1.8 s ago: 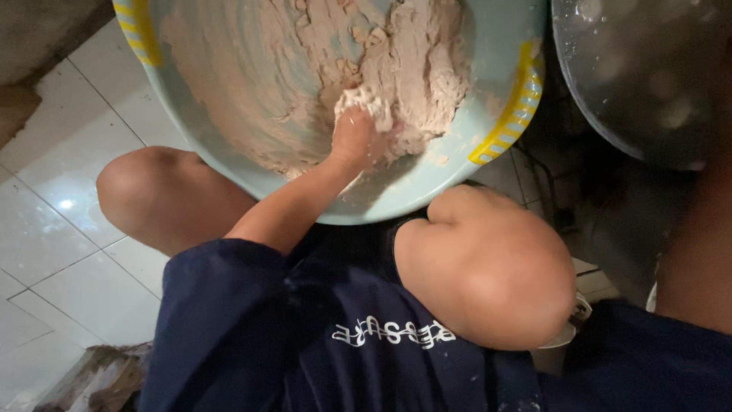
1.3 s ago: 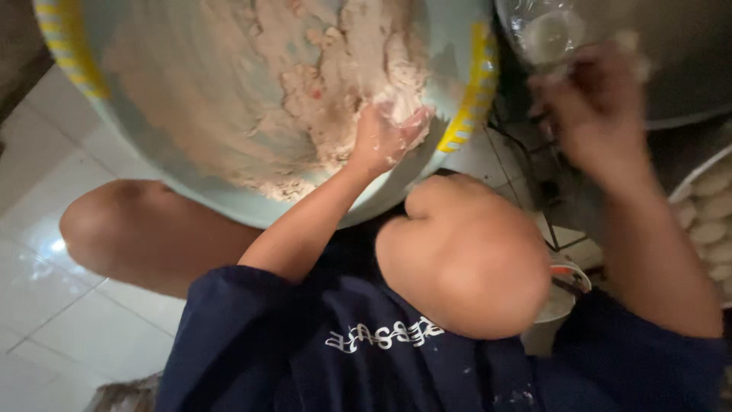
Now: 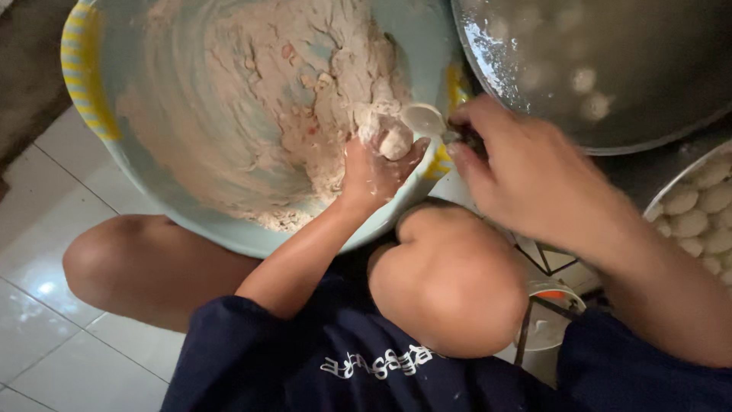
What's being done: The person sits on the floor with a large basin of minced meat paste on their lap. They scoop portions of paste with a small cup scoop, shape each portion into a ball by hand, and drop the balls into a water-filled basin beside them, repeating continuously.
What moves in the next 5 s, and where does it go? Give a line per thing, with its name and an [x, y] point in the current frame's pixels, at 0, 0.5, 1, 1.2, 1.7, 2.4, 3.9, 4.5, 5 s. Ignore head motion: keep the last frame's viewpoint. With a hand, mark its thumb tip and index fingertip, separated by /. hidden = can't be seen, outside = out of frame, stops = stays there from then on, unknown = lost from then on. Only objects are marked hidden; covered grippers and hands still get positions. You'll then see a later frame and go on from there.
small metal scoop with dark handle: [427, 122] [422, 149] [428, 147] [430, 146] [436, 144] [567, 48] [612, 27] [528, 80] [457, 124]
mass of pink meat paste: [337, 86] [339, 97] [348, 111] [347, 102] [353, 102] [348, 105] [353, 105] [345, 104] [359, 98]
pale meatball: [395, 143] [411, 145] hidden hidden hidden hidden hidden hidden hidden
pale meatball: hidden hidden hidden hidden [397, 157] [571, 34] hidden hidden hidden
left hand: [418, 148]/[401, 145] [421, 163]/[401, 152] [354, 151]/[327, 160] [370, 161]/[345, 163] [420, 157]/[406, 152] [359, 170]/[353, 180] [374, 169]/[349, 168] [400, 143]/[385, 143] [425, 152]/[410, 153]
right hand: [456, 148]/[458, 114] [443, 165]/[422, 139] [612, 47]/[610, 46] [624, 52]/[625, 48] [451, 163]/[439, 146] [587, 64]/[568, 68] [608, 65]/[598, 51] [618, 84]/[622, 74] [472, 155]/[468, 119]

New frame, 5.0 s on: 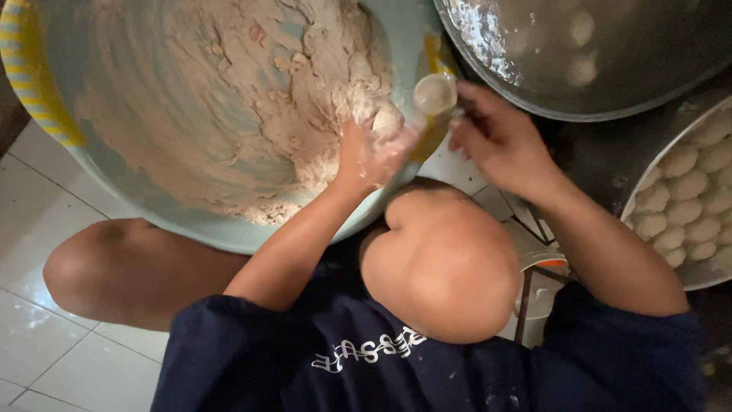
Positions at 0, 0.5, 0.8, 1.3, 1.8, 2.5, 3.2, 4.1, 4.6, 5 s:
small metal scoop with dark handle: [437, 97] [410, 124] [410, 122] hidden hidden [414, 126] hidden [415, 128] outside [531, 36]
mass of pink meat paste: [332, 80] [332, 80] [328, 64] [323, 70] [325, 68] [332, 69] [336, 85] [334, 77] [337, 88] [325, 67]
pale meatball: [387, 120] [395, 124] [404, 117] hidden hidden hidden hidden hidden hidden hidden
pale meatball: hidden hidden hidden hidden [378, 105] [405, 123] hidden hidden hidden hidden
pale meatball: hidden hidden hidden hidden hidden hidden hidden [406, 126] outside hidden
left hand: [407, 129]/[392, 131] [402, 134]/[402, 128] [364, 137]/[342, 132] [378, 128]/[361, 137] [400, 118]/[384, 102] [408, 131]/[402, 123] [301, 99]/[293, 105] [415, 142]/[406, 133] [328, 109]/[309, 124] [360, 101]/[352, 94]
right hand: [454, 129]/[448, 90] [429, 145]/[415, 108] [436, 130]/[416, 109] [613, 5]/outside [606, 39]/[634, 1] [428, 142]/[413, 111] [613, 26]/[617, 11] [431, 151]/[415, 127] [602, 28]/[604, 6] [642, 19]/[641, 14]

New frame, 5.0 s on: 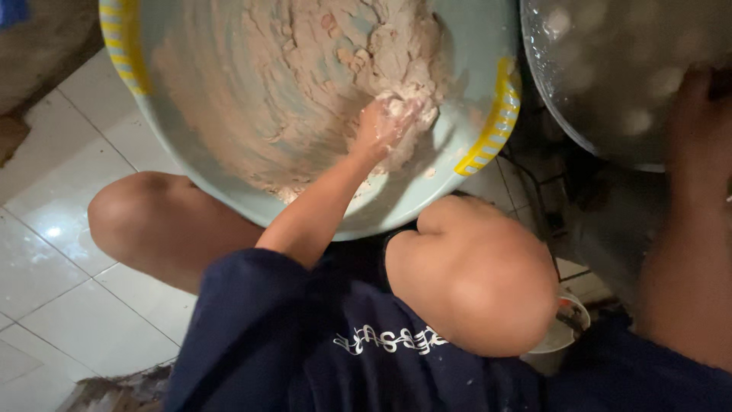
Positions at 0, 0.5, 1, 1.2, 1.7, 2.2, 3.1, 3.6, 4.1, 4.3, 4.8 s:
small metal scoop with dark handle: [592, 78] [483, 121] [487, 126] [629, 65] [703, 62] [503, 111] [652, 75] [570, 88] [455, 131] [464, 117] [670, 17]
mass of pink meat paste: [383, 69] [397, 70] [388, 70] [387, 78] [391, 66] [396, 55] [390, 88] [388, 64] [398, 61] [386, 54] [397, 66]
pale meatball: hidden [443, 130] [485, 125] [632, 52] hidden hidden hidden hidden hidden hidden hidden
pale meatball: hidden hidden hidden hidden hidden hidden hidden hidden [447, 125] [458, 111] hidden
left hand: [408, 107]/[400, 99] [463, 132]/[456, 119] [412, 135]/[401, 130] [400, 134]/[391, 115] [407, 100]/[392, 92] [466, 113]/[446, 104] [357, 88]/[342, 93] [438, 107]/[432, 119] [445, 141]/[445, 131] [421, 125]/[401, 120] [433, 124]/[431, 126]
right hand: [699, 84]/[699, 79] [492, 149]/[487, 122] [511, 147]/[495, 127] [629, 93]/[618, 104] [687, 106]/[696, 90] [508, 140]/[512, 112] [650, 92]/[668, 76] [570, 123]/[578, 107] [466, 150]/[454, 119] [482, 132]/[463, 121] [660, 14]/[663, 1]

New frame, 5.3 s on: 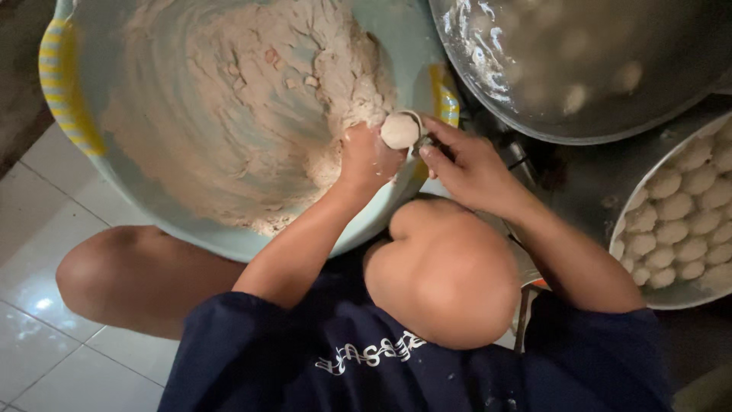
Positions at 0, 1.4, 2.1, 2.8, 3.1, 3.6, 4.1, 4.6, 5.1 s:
small metal scoop with dark handle: [411, 133] [456, 86] [418, 114] [528, 20] outside [579, 19] [467, 75] [404, 121] [543, 10]
mass of pink meat paste: [337, 80] [337, 80] [337, 80] [340, 96] [344, 89] [342, 73] [326, 63] [327, 60] [335, 80]
pale meatball: hidden [372, 115] [386, 125] [526, 2] hidden hidden hidden hidden hidden
pale meatball: hidden hidden hidden hidden hidden hidden hidden [394, 117] outside
left hand: [408, 142]/[403, 134] [394, 113]/[380, 115] [405, 127]/[391, 112] [338, 144]/[325, 151] [360, 123]/[347, 118] [382, 109]/[376, 107] [392, 103]/[386, 92] [400, 124]/[394, 112] [375, 127]/[357, 124]
right hand: [425, 152]/[412, 115] [477, 119]/[480, 98] [432, 140]/[425, 110] [537, 30]/[524, 36] outside [565, 62]/[575, 61] [468, 107]/[483, 86] [417, 142]/[410, 106] [541, 41]/[532, 33]

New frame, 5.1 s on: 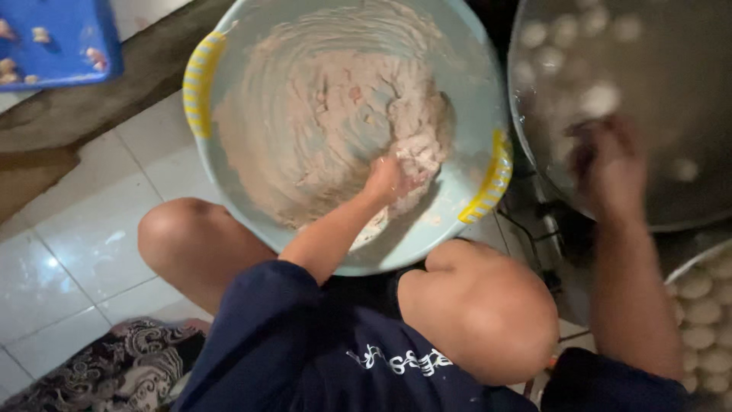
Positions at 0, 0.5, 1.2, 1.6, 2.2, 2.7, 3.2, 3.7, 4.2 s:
small metal scoop with dark handle: [597, 110] [675, 105] [472, 152] [466, 158] [671, 83] [582, 93] [460, 148] [529, 117] hidden
mass of pink meat paste: [400, 126] [400, 115] [399, 108] [399, 108] [400, 128] [395, 104] [403, 103] [407, 127] [405, 136]
pale meatball: hidden hidden hidden hidden hidden hidden [447, 146] [529, 107] hidden
left hand: [425, 173]/[409, 167] [420, 149]/[406, 157] [459, 155]/[448, 143] [447, 175]/[433, 167] [386, 100]/[363, 105] [445, 131]/[436, 147] [452, 149]/[448, 142] [422, 180]/[406, 174] [355, 101]/[311, 100]
right hand: [591, 133]/[584, 125] [660, 124]/[681, 108] [479, 176]/[485, 149] [485, 169]/[473, 155] [669, 92]/[683, 91] [567, 123]/[584, 104] [470, 171]/[471, 142] [537, 135]/[529, 133] [667, 97]/[677, 85]

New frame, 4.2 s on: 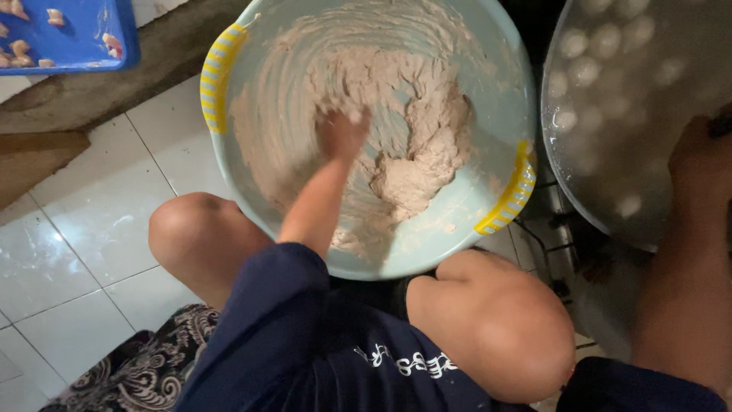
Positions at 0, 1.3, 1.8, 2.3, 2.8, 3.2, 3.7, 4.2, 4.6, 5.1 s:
small metal scoop with dark handle: hidden [504, 153] [707, 108] outside outside outside outside [453, 143] [514, 253] [528, 226]
blue plastic tray: [63, 29] [63, 29] [63, 29] [63, 29] [63, 29] outside outside [153, 154] [240, 215] [334, 201]
mass of pink meat paste: [421, 137] [425, 127] [420, 139] [417, 144] [392, 146] [378, 177] [392, 168] [388, 198] stops
small pink meat cubes: [16, 48] [16, 48] [16, 48] [16, 48] [16, 48] [16, 48] [66, 97] [231, 173] [348, 85] [395, 74]
left hand: [373, 99]/[328, 96] [436, 172]/[430, 159] [402, 74]/[394, 73] [417, 204]/[403, 187] [384, 214]/[386, 209] [396, 223]/[406, 214] [387, 230]/[393, 221] [351, 214]/[346, 204] [379, 121]/[378, 109] [334, 55]/[350, 31]
right hand: [699, 116]/[711, 104] [516, 166]/[503, 156] [721, 105]/outside [697, 54]/[706, 40] [234, 41]/[243, 28] [117, 17]/[133, 19] [122, 25]/[120, 3] [412, 159]/[423, 150] [490, 218]/[501, 197] [495, 195]/[540, 179]

